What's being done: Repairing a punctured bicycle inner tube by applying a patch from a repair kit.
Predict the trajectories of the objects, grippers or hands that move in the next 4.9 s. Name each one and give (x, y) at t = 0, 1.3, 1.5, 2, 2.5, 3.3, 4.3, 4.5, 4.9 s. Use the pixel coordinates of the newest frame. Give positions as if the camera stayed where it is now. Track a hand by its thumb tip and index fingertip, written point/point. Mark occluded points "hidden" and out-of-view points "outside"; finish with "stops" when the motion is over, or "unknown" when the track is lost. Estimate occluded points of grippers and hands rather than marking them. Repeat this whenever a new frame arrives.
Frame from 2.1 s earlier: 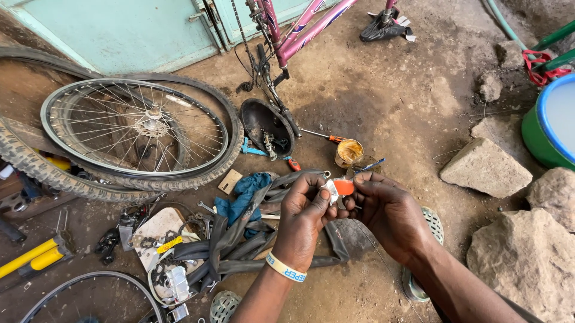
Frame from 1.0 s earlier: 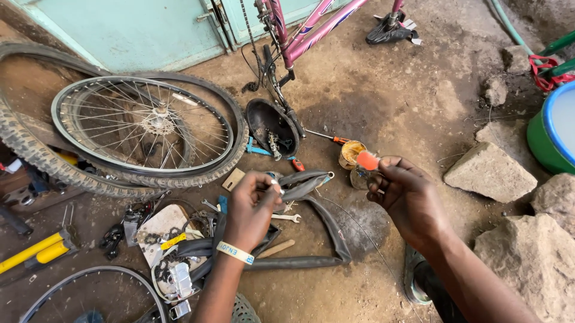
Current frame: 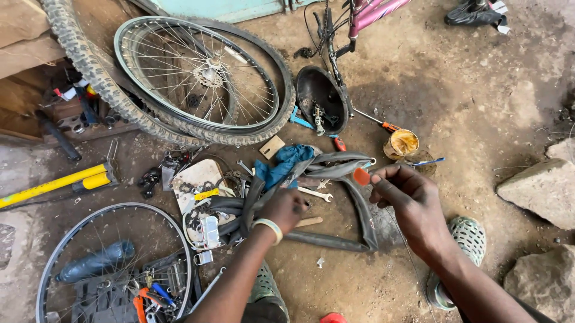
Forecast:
orange and black tube patch: (361, 177) (414, 169) (423, 165) (494, 136) (518, 127) (510, 120) (510, 122) (503, 123) (494, 126)
dark grey bicycle inner tube: (328, 172) (509, 252) (544, 279) (492, 221) outside (530, 191) outside outside outside
left hand: (300, 208)/(303, 209) (374, 230)/(359, 204) (410, 256)/(404, 216) (432, 263)/(406, 238) (448, 256)/(417, 242) (468, 233)/(475, 189) (489, 239)/(512, 207) (491, 235)/(514, 202) (490, 233)/(509, 198)
right hand: (374, 179)/(372, 183) (425, 174)/(419, 172) (433, 173)/(425, 169) (503, 152)/(506, 157) (525, 140)/(528, 145) (518, 134)/(525, 140) (520, 134)/(524, 138) (512, 136)/(516, 138) (502, 137)/(505, 143)

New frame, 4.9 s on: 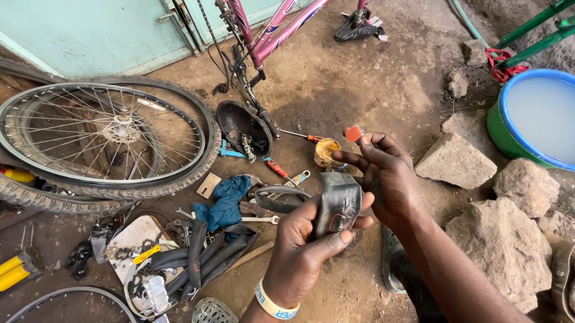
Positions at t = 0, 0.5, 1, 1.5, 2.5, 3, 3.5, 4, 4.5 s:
orange and black tube patch: (353, 134) (364, 125) (351, 132) (347, 138) (349, 137) (348, 139) (347, 141) (335, 163) (337, 169)
dark grey bicycle inner tube: (341, 201) (343, 194) (341, 197) (332, 200) (309, 192) (309, 192) (312, 192) (310, 198) (305, 195)
left hand: (350, 233)/(362, 197) (353, 233)/(356, 195) (334, 214)/(357, 187) (323, 208)/(348, 185) (295, 195)/(319, 170) (290, 193)/(318, 170) (300, 198)/(320, 172) (294, 196)/(307, 209) (289, 216)/(290, 217)
right hand: (361, 141)/(365, 145) (372, 137)/(376, 140) (360, 140)/(360, 146) (359, 143)/(356, 147) (359, 144)/(358, 149) (358, 145)/(357, 151) (358, 145)/(356, 152) (347, 171)/(341, 173) (351, 181)/(338, 176)

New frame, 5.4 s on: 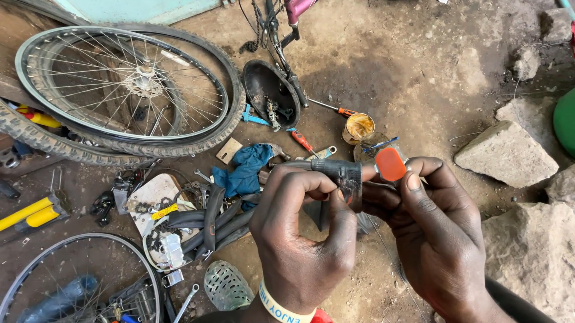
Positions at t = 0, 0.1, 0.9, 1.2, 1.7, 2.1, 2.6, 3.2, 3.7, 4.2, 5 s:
orange and black tube patch: (390, 164) (389, 165) (382, 169) (394, 158) (395, 154) (401, 151) (393, 160) (382, 168) (365, 182) (384, 169) (412, 149)
dark grey bicycle inner tube: (343, 179) (342, 180) (337, 184) (347, 178) (350, 188) (360, 188) (349, 181) (341, 179) (328, 179) (341, 182) (357, 177)
left hand: (329, 196)/(333, 197) (328, 196)/(334, 198) (327, 204)/(327, 206) (326, 205)/(328, 204) (306, 183)/(303, 206) (303, 169)/(291, 151) (332, 197)/(333, 203) (329, 194)/(331, 195) (317, 197)/(317, 196) (332, 208)/(328, 208) (334, 184)/(325, 192)
right hand: (411, 182)/(402, 179) (410, 185)/(401, 179) (403, 186)/(396, 179) (414, 172)/(402, 171) (413, 167)/(403, 172) (417, 163)/(412, 166) (414, 179)/(407, 172) (404, 189)/(396, 181) (383, 204)/(377, 198) (406, 186)/(398, 182) (434, 160)/(409, 156)

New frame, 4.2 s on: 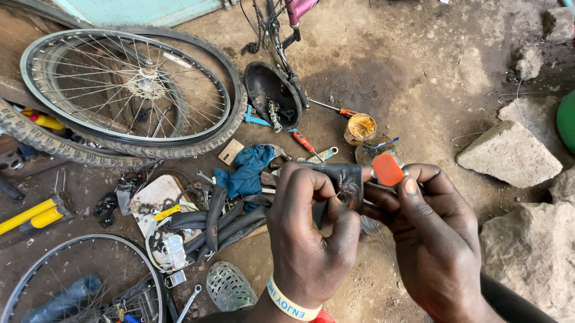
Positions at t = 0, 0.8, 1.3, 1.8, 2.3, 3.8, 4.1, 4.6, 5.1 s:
orange and black tube patch: (387, 170) (415, 150) (416, 144) (409, 140) (382, 144) (388, 142) (377, 143) (391, 141) (373, 158)
dark grey bicycle inner tube: (344, 183) (359, 178) (367, 184) (363, 181) (342, 175) (332, 178) stops
left hand: (335, 209)/(331, 209) (337, 185)/(328, 193) (314, 181)/(307, 164) (311, 167)/(335, 188) (314, 164)/(356, 151) (316, 170)/(344, 158) (317, 171)/(343, 152) (313, 167)/(330, 139) (312, 168)/(339, 145)
right hand: (409, 186)/(401, 183) (437, 161)/(412, 157) (434, 157)/(413, 154) (425, 151)/(409, 153) (397, 158)/(396, 160) (398, 148)/(395, 154) (393, 152)/(390, 156) (407, 153)/(407, 155) (383, 178)/(389, 177)

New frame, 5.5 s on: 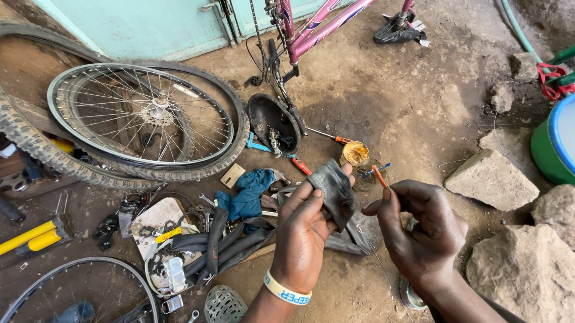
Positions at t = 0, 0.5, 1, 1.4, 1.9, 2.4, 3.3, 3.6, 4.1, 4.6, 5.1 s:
orange and black tube patch: (379, 177) (361, 187) (356, 191) (354, 191) (370, 178) (366, 182) (363, 186) (357, 188) (356, 189) stops
left hand: (323, 191)/(341, 168) (324, 191)/(338, 169) (329, 194)/(343, 181) (332, 194)/(345, 190) (329, 198)/(340, 184) (317, 197)/(343, 169) (316, 201)/(346, 171) stops
right hand: (386, 193)/(392, 194) (371, 202)/(375, 202) (362, 209)/(366, 209) (362, 208)/(363, 208) (379, 190)/(384, 194) (374, 195)/(378, 199) (369, 200)/(373, 204) (366, 204)/(367, 203) (363, 208)/(366, 204) (363, 207)/(365, 204) (359, 210)/(361, 207)

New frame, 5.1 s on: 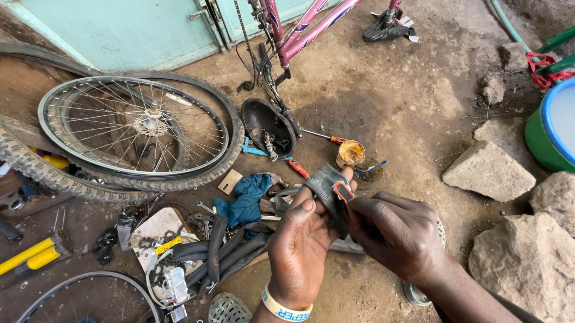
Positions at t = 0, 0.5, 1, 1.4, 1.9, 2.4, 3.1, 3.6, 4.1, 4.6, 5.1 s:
orange and black tube patch: (343, 192) (341, 192) (340, 194) (333, 198) (310, 195) (326, 206) (339, 203) (325, 204) (334, 200) hidden hidden
dark grey bicycle inner tube: (328, 194) (327, 192) (326, 188) (319, 191) (301, 190) (319, 196) (331, 192) (316, 192) (327, 191) (337, 207) (331, 206)
left hand: (311, 205)/(338, 173) (310, 203)/(337, 175) (327, 202)/(343, 174) (337, 200)/(339, 180) (311, 189)/(312, 177) (332, 201)/(338, 183) (339, 217)/(349, 182) (326, 200)/(330, 181) (333, 200)/(343, 175) (328, 201)/(354, 179) (323, 201)/(334, 205)
right hand: (352, 211)/(353, 208) (348, 213)/(346, 210) (345, 217)/(345, 211) (335, 222)/(338, 218) (323, 239)/(327, 240) (339, 199)/(333, 218) (337, 205)/(338, 218) (327, 218)/(321, 217) (336, 198)/(346, 222) (339, 196)/(352, 224) (337, 200)/(337, 221)

